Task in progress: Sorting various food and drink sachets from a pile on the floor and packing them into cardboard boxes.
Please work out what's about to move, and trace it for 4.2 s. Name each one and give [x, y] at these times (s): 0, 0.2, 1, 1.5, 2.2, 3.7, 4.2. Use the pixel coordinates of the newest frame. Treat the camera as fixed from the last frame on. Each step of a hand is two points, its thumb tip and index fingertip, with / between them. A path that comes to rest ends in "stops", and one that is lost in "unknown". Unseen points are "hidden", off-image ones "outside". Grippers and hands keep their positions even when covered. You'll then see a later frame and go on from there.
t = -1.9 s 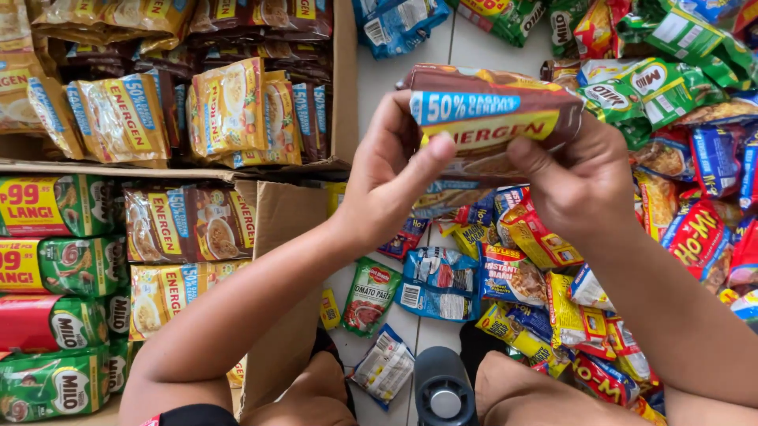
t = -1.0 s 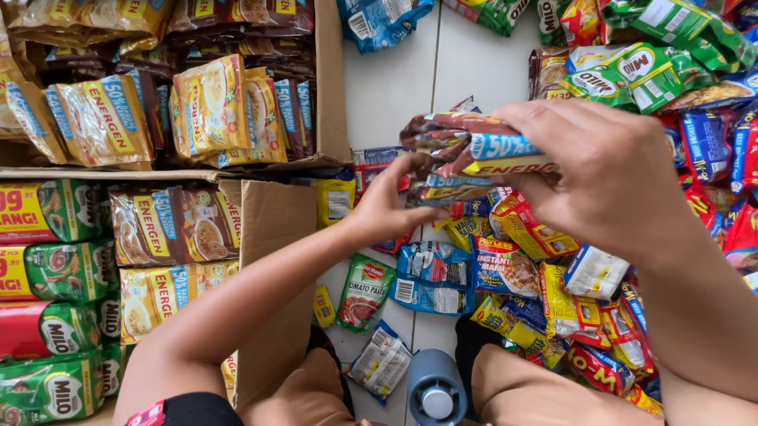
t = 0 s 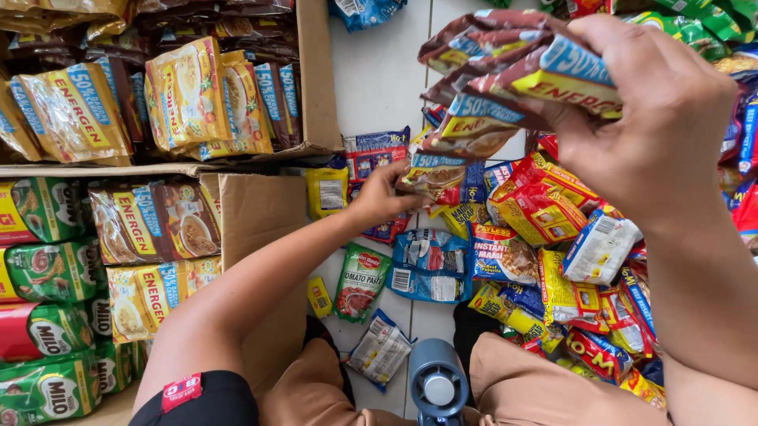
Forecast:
brown Energen sachet strip: [491, 101] [499, 101] [442, 184] [468, 183] [526, 183] [494, 154] [456, 153]
left hand: [428, 199]/[425, 174] [423, 214]/[420, 178] [383, 151]/[422, 159] [438, 194]/[446, 183] [399, 201]/[413, 182] [451, 134]/[464, 148] [399, 139]/[445, 128]
right hand: [550, 104]/[584, 50] [558, 97]/[592, 43] [483, 248]/[461, 219] [504, 239]/[504, 206] [597, 201]/[611, 169] [534, 230]/[529, 196] [493, 230]/[482, 217]

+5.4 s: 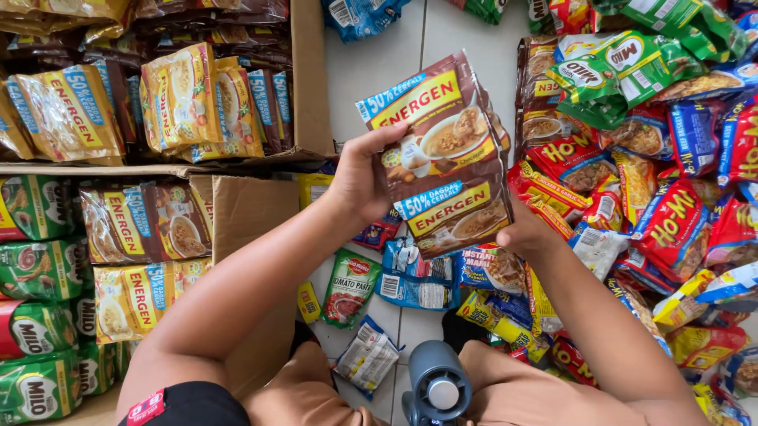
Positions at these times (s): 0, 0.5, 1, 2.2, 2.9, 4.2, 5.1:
brown Energen sachet strip: [438, 156] [416, 152] [359, 187] [137, 221] [131, 226] [138, 239] [138, 239]
brown Energen sachet strip: [541, 92] [541, 92] [541, 92] [541, 92] [541, 92] [522, 109] [467, 126]
left hand: [405, 127]/[431, 124] [353, 139]/[366, 131] [264, 198]/[284, 193] [48, 255]/outside [97, 279]/[47, 232] [522, 153]/[509, 147] [478, 135]/[465, 124]
right hand: [499, 240]/[460, 171] [487, 193]/[476, 170] [419, 224]/[414, 199] [171, 259]/[141, 212] [153, 260]/[111, 217] [549, 173]/[541, 148] [497, 178]/[512, 131]

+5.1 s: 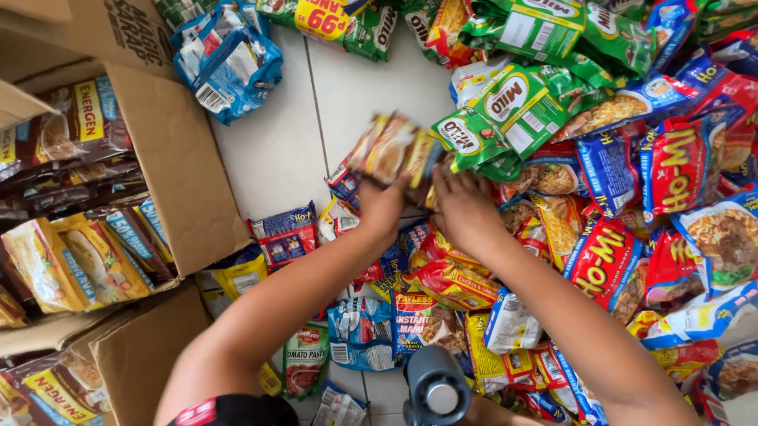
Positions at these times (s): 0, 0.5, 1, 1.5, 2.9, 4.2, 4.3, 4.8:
brown Energen sachet strip: [399, 156] [398, 187] [404, 187] [372, 208] outside outside stops
Payless instant mami packet: [426, 323] [426, 323] [426, 323] [426, 323] hidden hidden hidden [442, 319]
red and yellow noodle packet: [454, 285] [454, 285] [454, 285] [454, 285] [454, 285] [454, 285] [454, 285] [480, 287]
left hand: [406, 173]/[393, 159] [393, 161]/[346, 136] [367, 221]/[413, 154] [348, 243]/[382, 178] outside outside outside [456, 311]/[450, 238]
right hand: [434, 220]/[439, 167] [428, 239]/[448, 171] [422, 233]/[433, 175] [411, 254]/[401, 178] outside outside outside/[199, 415] [450, 361]/[459, 330]

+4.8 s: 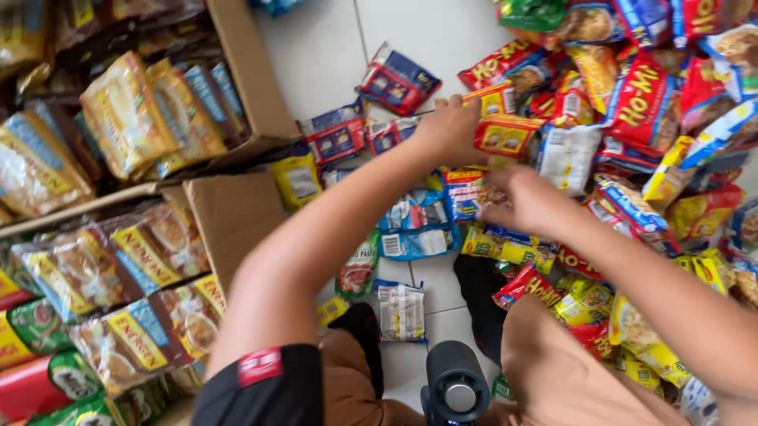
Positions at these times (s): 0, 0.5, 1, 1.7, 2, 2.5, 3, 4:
Payless instant mami packet: [471, 193] [474, 205] [507, 191] [457, 156] stops
red and yellow noodle packet: [507, 135] [493, 124] [486, 117] [446, 202] [446, 202] [446, 202] [446, 202] hidden
red and yellow noodle packet: [491, 101] [491, 101] [491, 101] [491, 101] [491, 101] [457, 237] [446, 225] [432, 243]
dark blue and red sachet bundle: [398, 80] [398, 80] [398, 80] [418, 87] [427, 114] [403, 229] hidden hidden
dark blue and red sachet bundle: [334, 133] [334, 133] [334, 133] [334, 133] [334, 133] [354, 214] [358, 244] hidden
yellow pouch with blue edge: [296, 179] [296, 179] [296, 179] [296, 179] [296, 179] [296, 179] [299, 193] [357, 228]
left hand: [486, 166]/[475, 101] [481, 152]/[466, 70] [483, 128]/[474, 89] [429, 85]/[381, 50] [417, 144]/[407, 89] [421, 226]/[407, 202] [381, 191]/[339, 170] [408, 266]/[400, 203]
right hand: [485, 218]/[489, 190] [491, 233]/[484, 190] [509, 205]/[514, 204] [501, 214]/[506, 195] [490, 211]/[497, 176] [508, 274]/[500, 247] [497, 202]/[499, 179] [423, 229]/[423, 197]

